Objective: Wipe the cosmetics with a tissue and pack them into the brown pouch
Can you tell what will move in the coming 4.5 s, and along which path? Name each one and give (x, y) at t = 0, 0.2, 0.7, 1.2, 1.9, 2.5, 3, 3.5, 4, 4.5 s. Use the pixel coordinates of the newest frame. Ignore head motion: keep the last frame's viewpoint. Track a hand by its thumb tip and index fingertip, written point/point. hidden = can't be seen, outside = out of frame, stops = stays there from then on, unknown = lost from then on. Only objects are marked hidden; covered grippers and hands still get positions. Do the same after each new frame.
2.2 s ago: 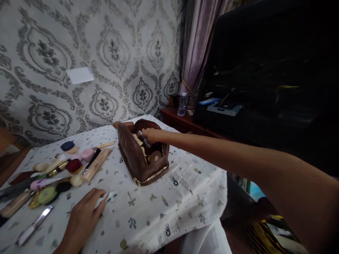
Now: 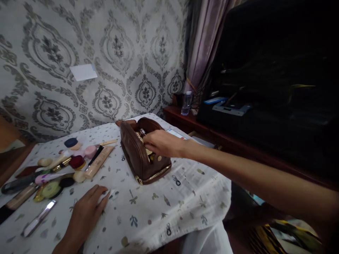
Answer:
white tissue: (106, 195) (107, 194) (104, 196) (105, 193) (6, 171) hidden hidden hidden (15, 171) (82, 204)
amber bottle with white cap: (27, 171) (27, 171) (27, 171) (27, 171) hidden hidden hidden hidden (19, 168) (91, 188)
left hand: (107, 194)/(107, 193) (108, 193)/(107, 192) (106, 192)/(107, 193) (104, 192)/(105, 191) (15, 169)/(18, 166) (44, 159)/(33, 162) unknown
right hand: (146, 145)/(148, 148) (161, 174)/(157, 174) (156, 173)/(149, 172) (106, 192)/(105, 198) (100, 188)/(99, 193) (104, 190)/(99, 194) (104, 191)/(98, 195) (99, 191)/(98, 196) (97, 192)/(98, 197) (89, 181)/(94, 180)

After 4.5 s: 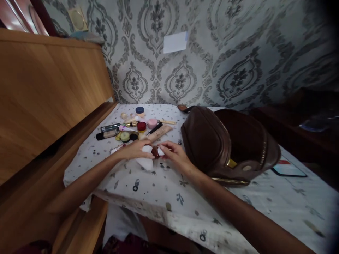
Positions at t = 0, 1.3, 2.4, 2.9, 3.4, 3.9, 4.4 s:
white tissue: (146, 158) (146, 147) (142, 150) (158, 152) (144, 155) (141, 156) (147, 160)
amber bottle with white cap: (155, 151) (154, 155) (156, 152) (163, 156) (154, 156) stops
left hand: (154, 156)/(152, 151) (146, 148)/(146, 144) (140, 155)/(142, 145) (155, 152)/(159, 144) (146, 154)/(146, 150) (143, 158)/(143, 152) (149, 163)/(147, 151)
right hand: (158, 146)/(158, 147) (159, 159)/(162, 156) (161, 155)/(165, 154) (160, 159)/(163, 156) (160, 162)/(159, 157) (159, 160)/(160, 156) (160, 161)/(161, 155)

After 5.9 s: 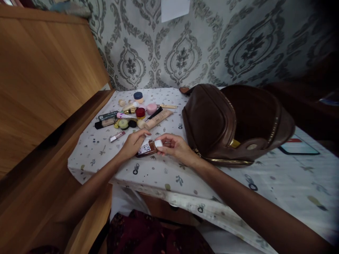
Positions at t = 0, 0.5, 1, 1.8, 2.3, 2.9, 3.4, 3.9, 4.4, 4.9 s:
white tissue: (144, 140) (140, 152) (135, 150) (150, 141) (140, 148) (151, 144) (147, 152) (143, 159) stops
amber bottle with white cap: (149, 148) (150, 148) (149, 147) (152, 148) (148, 152) (152, 153) (148, 156) (290, 76) (262, 120) (255, 125)
left hand: (144, 136)/(150, 135) (146, 157)/(142, 138) (138, 150)/(140, 139) (148, 138)/(153, 138) (137, 146)/(142, 143) (153, 145)/(155, 138) (146, 165)/(144, 146) (145, 160)/(146, 153) (144, 160)/(145, 152) (142, 161)/(143, 153)
right hand: (156, 149)/(156, 142) (156, 145)/(157, 142) (157, 149)/(156, 141) (155, 151)/(158, 143) (156, 148)/(156, 142) (157, 151)/(154, 144) (157, 150)/(157, 147) outside/(326, 52) (268, 115)/(268, 115) (261, 125)/(260, 123)

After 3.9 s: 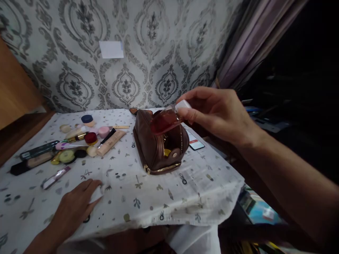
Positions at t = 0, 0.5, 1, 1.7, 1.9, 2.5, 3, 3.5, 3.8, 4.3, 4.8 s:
white tissue: (96, 194) (95, 195) (95, 196) (95, 195) (96, 194) (96, 193) (97, 192) (94, 188) (75, 154) (43, 141) (48, 151)
amber bottle with white cap: (167, 120) (173, 137) (173, 139) (171, 140) stops
beige foundation bottle with black cap: (34, 162) (34, 162) (34, 162) (34, 162) (34, 162) (34, 162) (34, 162) (34, 162) (34, 162) (34, 162) (19, 169)
left hand: (99, 194)/(100, 184) (97, 195)/(99, 184) (95, 197)/(97, 184) (96, 196)/(98, 183) (96, 195)/(98, 183) (97, 194)/(99, 184) (96, 193)/(100, 185) (94, 192)/(97, 187) (77, 155)/(79, 154) (55, 136)/(51, 140) (48, 155)/(56, 142)
right hand: (176, 112)/(176, 109) (175, 133)/(175, 133) (175, 139)/(175, 137) (170, 139)/(170, 138) (170, 138)/(171, 138) (172, 139)/(172, 137) (142, 158)/(150, 165) (103, 170)/(113, 174) (105, 171)/(109, 177) stops

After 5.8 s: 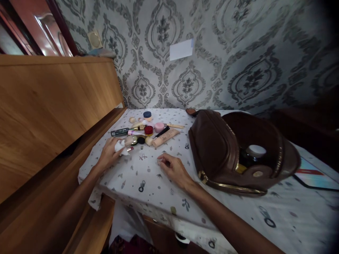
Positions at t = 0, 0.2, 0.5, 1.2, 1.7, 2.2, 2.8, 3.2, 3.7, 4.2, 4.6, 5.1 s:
white tissue: (121, 147) (147, 165) (140, 158) (149, 155) (151, 147) (165, 137) (162, 137) (162, 137) (161, 137) (161, 136) (159, 139) (171, 142)
beige foundation bottle with black cap: (129, 142) (156, 164) (156, 162) (159, 163) (161, 155) (167, 151) (168, 150) (169, 150) (169, 149) (168, 146) (170, 146) (172, 148)
left hand: (124, 146)/(124, 142) (152, 167)/(153, 161) (142, 152)/(141, 143) (154, 152)/(153, 158) (162, 137)/(161, 144) (164, 137)/(171, 140) (168, 141)/(168, 140) (166, 140)/(168, 138) (171, 145)/(167, 138) (168, 141)/(167, 137) (167, 142)/(163, 138) (166, 148)/(174, 138)
right hand: (159, 162)/(157, 160) (154, 168)/(152, 154) (154, 168)/(154, 160) (156, 168)/(156, 161) (159, 163)/(159, 155) (161, 157)/(163, 155) (163, 157)/(167, 153) (165, 155)/(167, 155) (163, 158)/(165, 149) (163, 154)/(168, 157) (165, 155)/(173, 156) (166, 154)/(172, 155)

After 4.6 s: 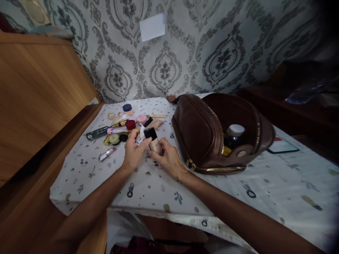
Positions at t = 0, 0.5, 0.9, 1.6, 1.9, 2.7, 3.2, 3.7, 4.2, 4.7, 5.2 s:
white tissue: (141, 135) (154, 136) (149, 132) (143, 132) (146, 135) (143, 133) (160, 144) (168, 155) (146, 134) (157, 142) (165, 155)
beige foundation bottle with black cap: (153, 141) (155, 142) (153, 144) (149, 147) (154, 146) (156, 139) (157, 136) (161, 134) (156, 144) (157, 141) (162, 135)
left hand: (150, 137)/(145, 133) (150, 143)/(157, 131) (144, 138)/(151, 128) (140, 132)/(144, 136) (145, 138)/(149, 132) (141, 136)/(142, 125) (155, 148)/(164, 139) (163, 159)/(176, 152) (142, 137)/(148, 126) (151, 145)/(160, 135) (159, 157)/(173, 151)
right hand: (150, 151)/(159, 150) (150, 149)/(158, 149) (149, 152)/(154, 149) (149, 157)/(149, 151) (152, 153)/(152, 147) (153, 141)/(154, 142) (166, 130)/(159, 138) (168, 130)/(163, 142) (156, 137)/(153, 143) (157, 136)/(156, 137) (162, 133)/(160, 137)

